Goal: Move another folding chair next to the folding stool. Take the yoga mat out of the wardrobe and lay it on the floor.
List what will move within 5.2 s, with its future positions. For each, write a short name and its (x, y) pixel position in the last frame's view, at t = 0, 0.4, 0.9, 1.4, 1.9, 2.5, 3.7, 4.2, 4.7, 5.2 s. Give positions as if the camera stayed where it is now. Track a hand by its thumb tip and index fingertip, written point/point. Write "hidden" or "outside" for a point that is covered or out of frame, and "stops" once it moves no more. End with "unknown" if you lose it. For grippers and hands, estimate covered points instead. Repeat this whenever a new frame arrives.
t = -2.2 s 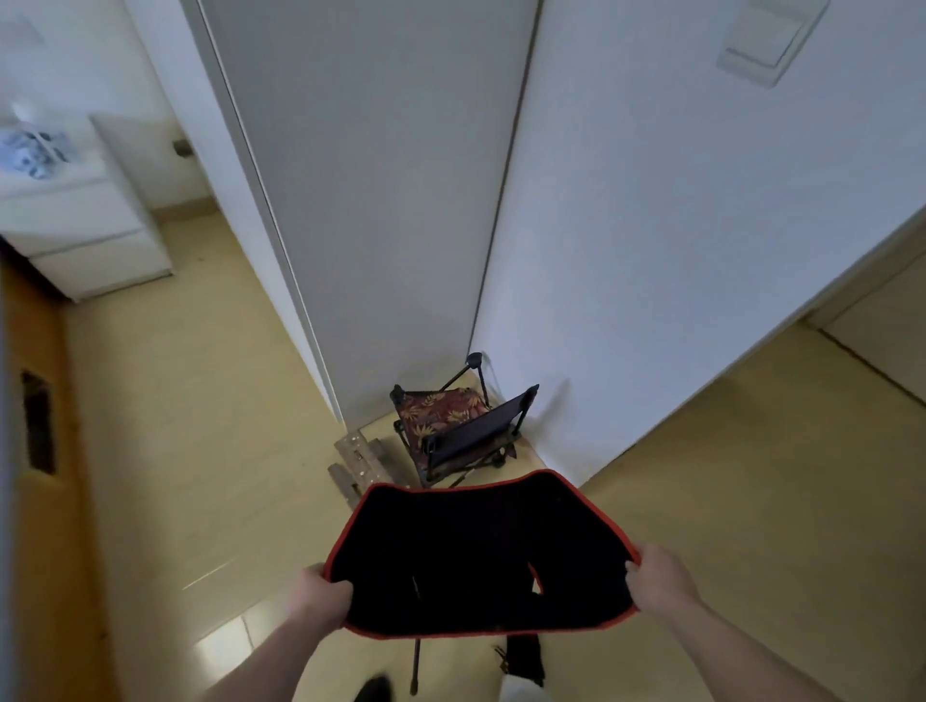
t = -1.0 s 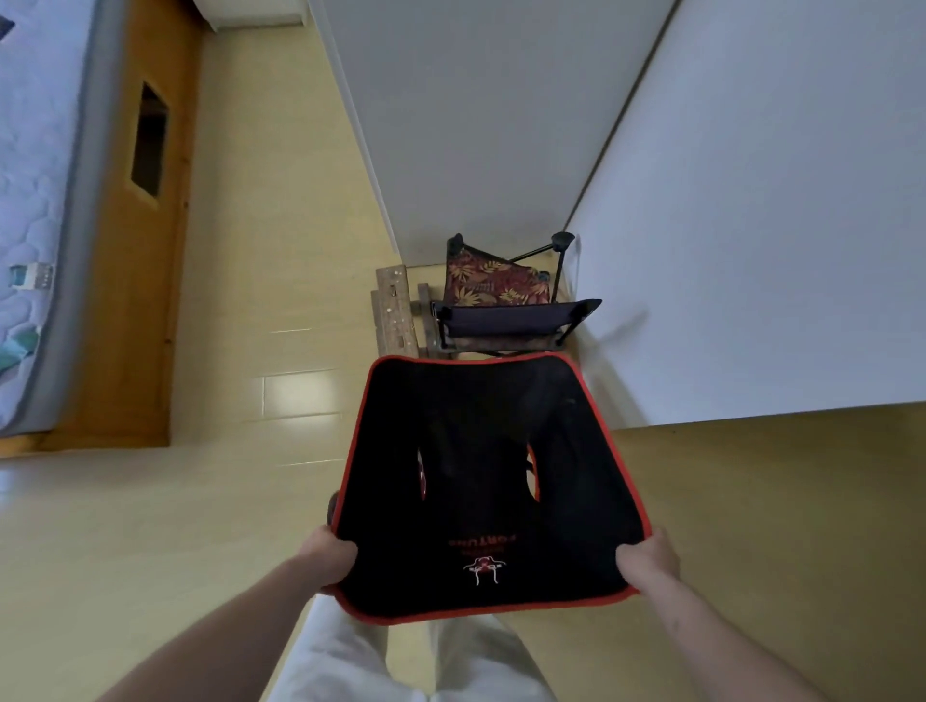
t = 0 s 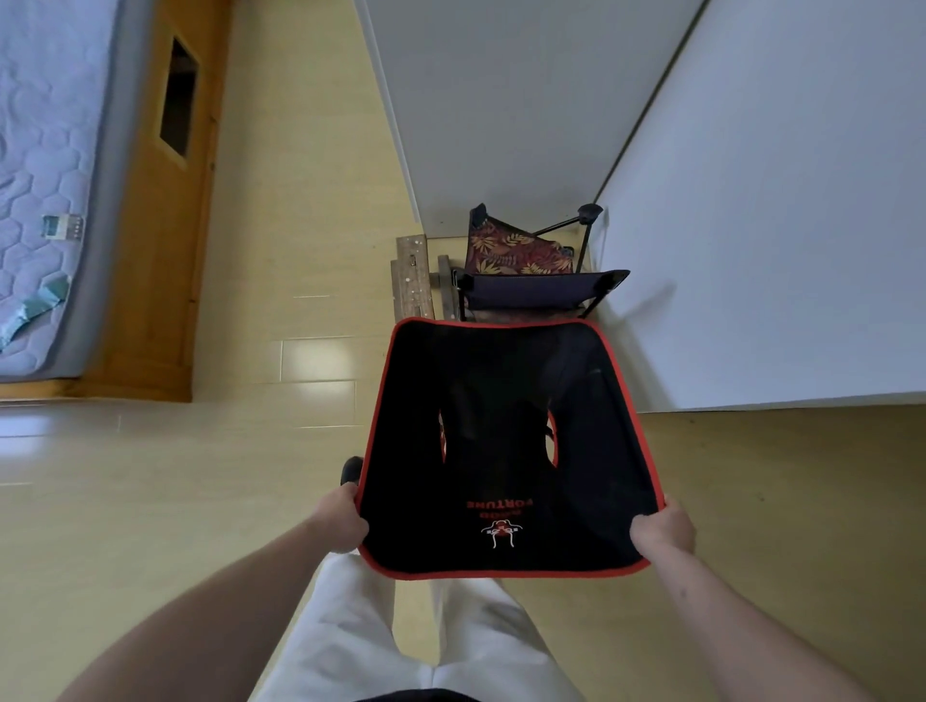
black folding chair with red trim: (503, 446) (496, 481) stops
left hand: (354, 524)/(363, 513) (371, 538)/(384, 511) (224, 550)/(260, 514) outside outside outside outside outside outside outside
right hand: (647, 528)/(652, 509) (578, 548)/(592, 508) (391, 535)/(398, 491) (120, 507)/(117, 453) (2, 264)/outside outside outside outside outside outside

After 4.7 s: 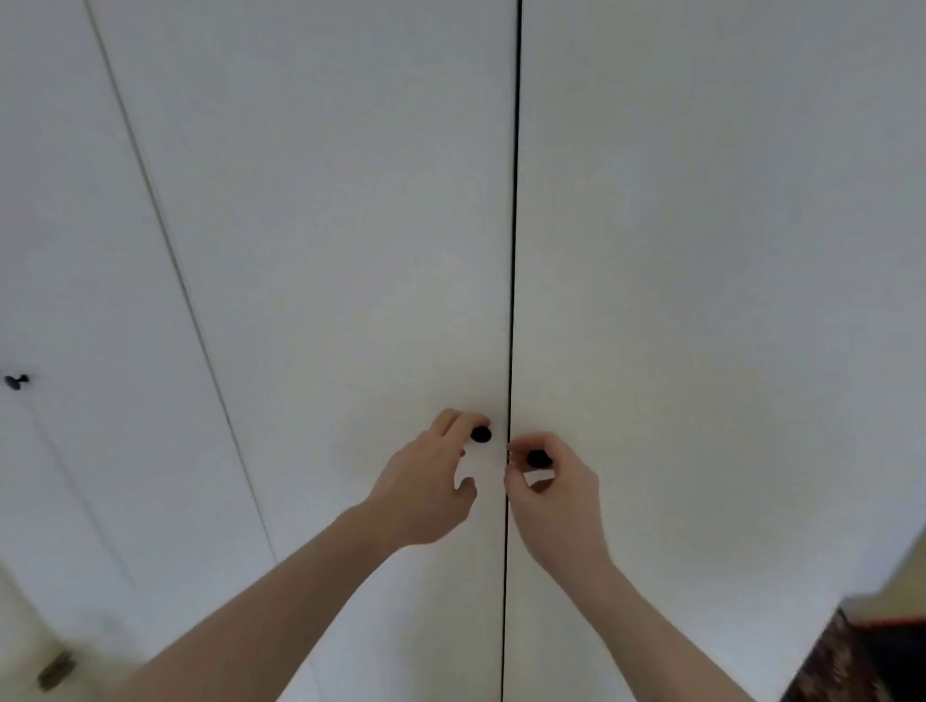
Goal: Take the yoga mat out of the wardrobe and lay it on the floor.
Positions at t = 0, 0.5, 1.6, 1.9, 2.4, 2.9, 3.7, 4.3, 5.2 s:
white wardrobe door, right-hinged: (702, 362) (769, 402) outside outside stops
white wardrobe door, left-hinged: (362, 362) (362, 362) (362, 362) (362, 362) (314, 456) (147, 521) (109, 508) stops
pink yoga mat: hidden hidden (576, 603) (576, 603) (576, 603) (576, 603) (576, 603) (576, 603) (578, 544)
left hand: (472, 477)/(488, 423) (438, 494)/(472, 431) (464, 491)/(470, 454) (467, 501)/(468, 471) (376, 648)/(353, 599) outside outside/(176, 676) (523, 651)/(531, 602) (517, 525)/(527, 489)
right hand: (518, 473)/(509, 453) (510, 552)/(511, 547) unknown

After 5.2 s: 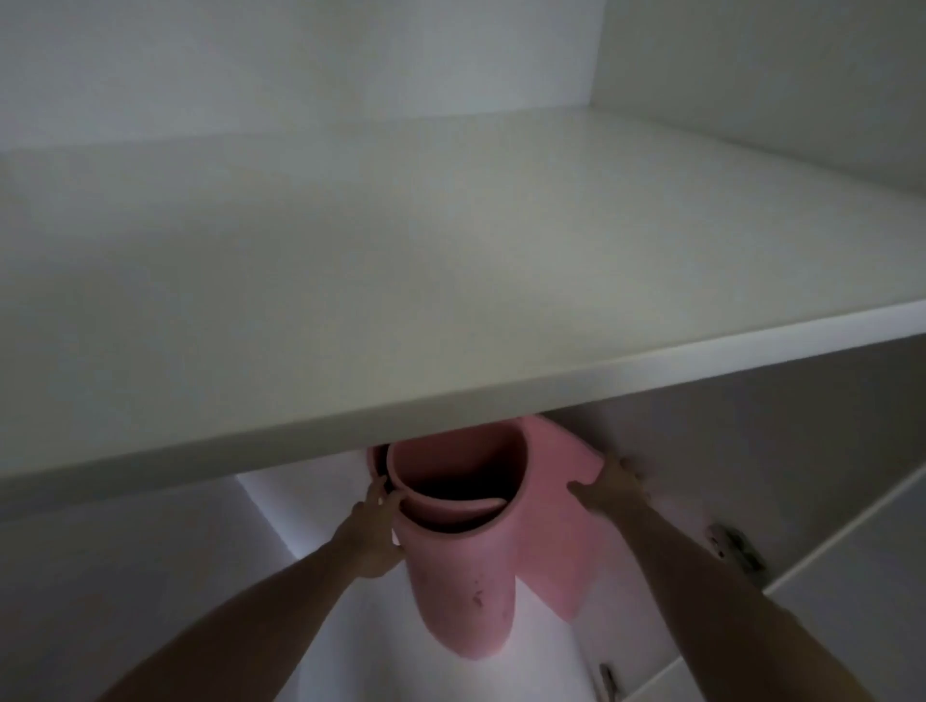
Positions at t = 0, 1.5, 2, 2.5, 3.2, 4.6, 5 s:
pink yoga mat: (485, 528) (431, 593) (433, 593) (434, 646) outside outside outside
left hand: (405, 549)/(407, 487) (417, 607)/(423, 598) (423, 578)/(438, 573) (428, 629)/(462, 535) outside unknown
right hand: (566, 485)/(615, 455) outside/(501, 601) (489, 629)/(491, 597) (512, 640)/(498, 611) outside outside outside

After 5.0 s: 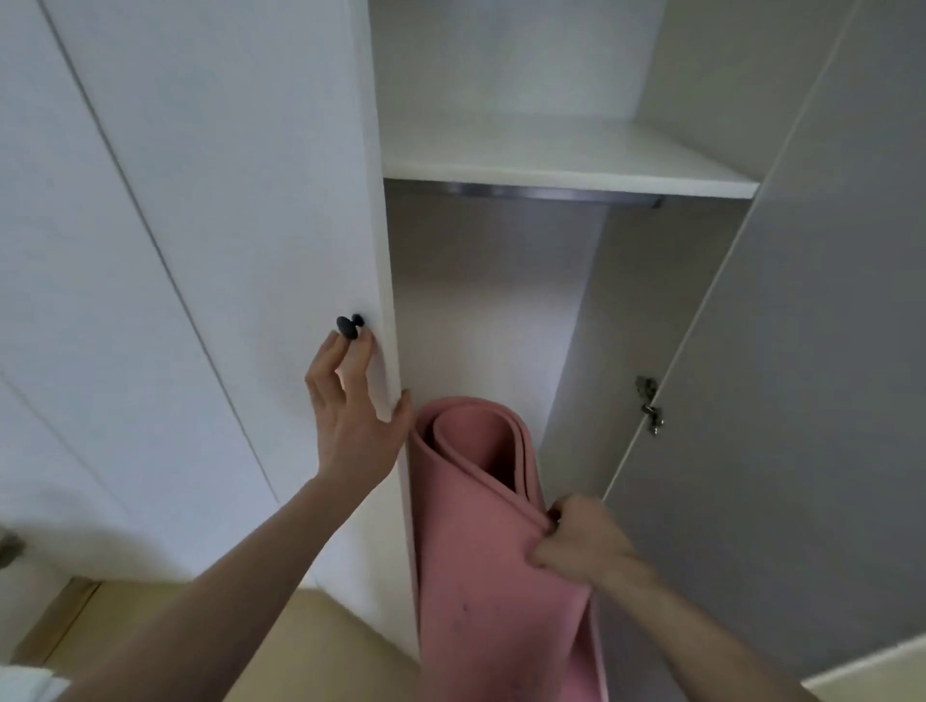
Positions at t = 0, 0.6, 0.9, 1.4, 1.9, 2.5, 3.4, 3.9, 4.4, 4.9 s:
white wardrobe door, right-hinged: (803, 391) (803, 391) (803, 391) (803, 391) (803, 391) outside (541, 258) (523, 222) (539, 212) (540, 242)
white wardrobe door, left-hinged: (268, 275) (293, 245) (298, 238) (129, 147) stops
pink yoga mat: (495, 557) (529, 578) (521, 605) outside outside outside outside (533, 639) (512, 637) outside
left hand: (400, 398)/(361, 333) (423, 381)/(420, 304) (399, 380)/(422, 306) (472, 381)/(507, 310) outside outside (456, 341)/(503, 335) (435, 328)/(465, 296) (431, 326)/(470, 284) (478, 333)/(497, 290)
right hand: (541, 559)/(551, 541) (569, 584)/(598, 584) (562, 615)/(598, 608) outside/(651, 698) outside unknown

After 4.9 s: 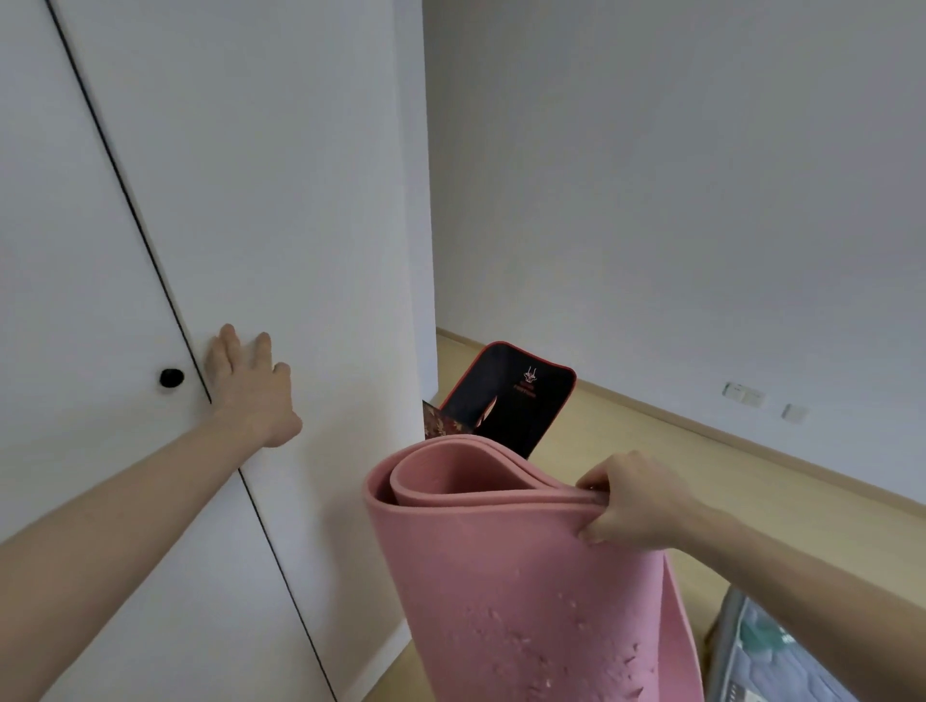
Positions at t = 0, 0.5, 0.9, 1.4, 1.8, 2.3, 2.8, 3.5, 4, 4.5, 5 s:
white wardrobe door, right-hinged: (297, 318) (383, 327) (383, 327) hidden hidden hidden hidden hidden hidden hidden hidden
pink yoga mat: (532, 572) (631, 499) (666, 464) (688, 394) (741, 355) (787, 317) (812, 302) outside outside outside outside
left hand: (282, 413)/(270, 374) (615, 461)/(615, 392) (663, 444)/(658, 420) (700, 380)/(688, 368) (782, 345)/(769, 330) (828, 306)/(810, 300) (857, 298)/(847, 290) outside outside outside outside
right hand: (580, 532)/(575, 500) (677, 465)/(667, 445) (711, 438)/(701, 421) (731, 377)/(726, 361) (819, 347)/(830, 330) (863, 316)/(895, 299) (887, 307)/(923, 295) outside outside outside outside

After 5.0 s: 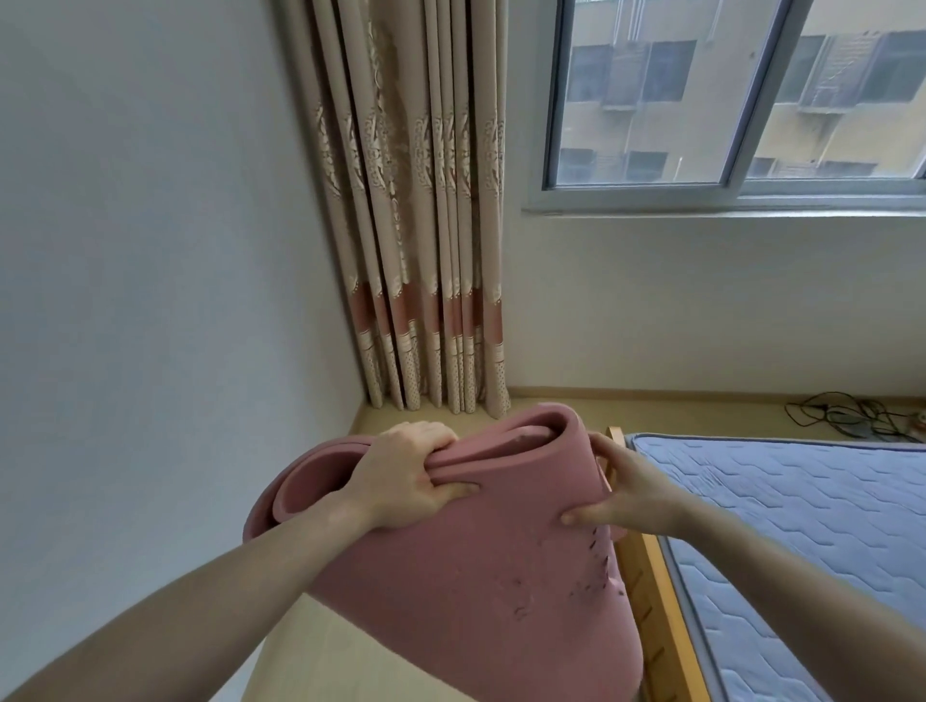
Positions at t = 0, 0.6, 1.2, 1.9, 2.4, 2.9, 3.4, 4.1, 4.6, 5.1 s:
pink yoga mat: (470, 550) (479, 456) (473, 479) (453, 517) (444, 521) (441, 516) (431, 515) (433, 546) (443, 523) (464, 514)
left hand: (481, 487)/(457, 458) (456, 409)/(466, 363) (412, 460)/(432, 447) (379, 476)/(390, 467) (347, 500)/(361, 476) (342, 533)/(331, 515) (383, 558)/(393, 542) (387, 582)/(405, 543) (415, 565)/(422, 522) (445, 550)/(446, 532)
right hand: (562, 519)/(561, 442) (492, 426)/(501, 406) (447, 479)/(458, 468) (499, 515)/(505, 494) (481, 500)/(486, 505) (469, 461)/(469, 464) (469, 441)/(465, 446) (484, 612)/(515, 649) (503, 539)/(512, 535) (536, 532)/(533, 513)

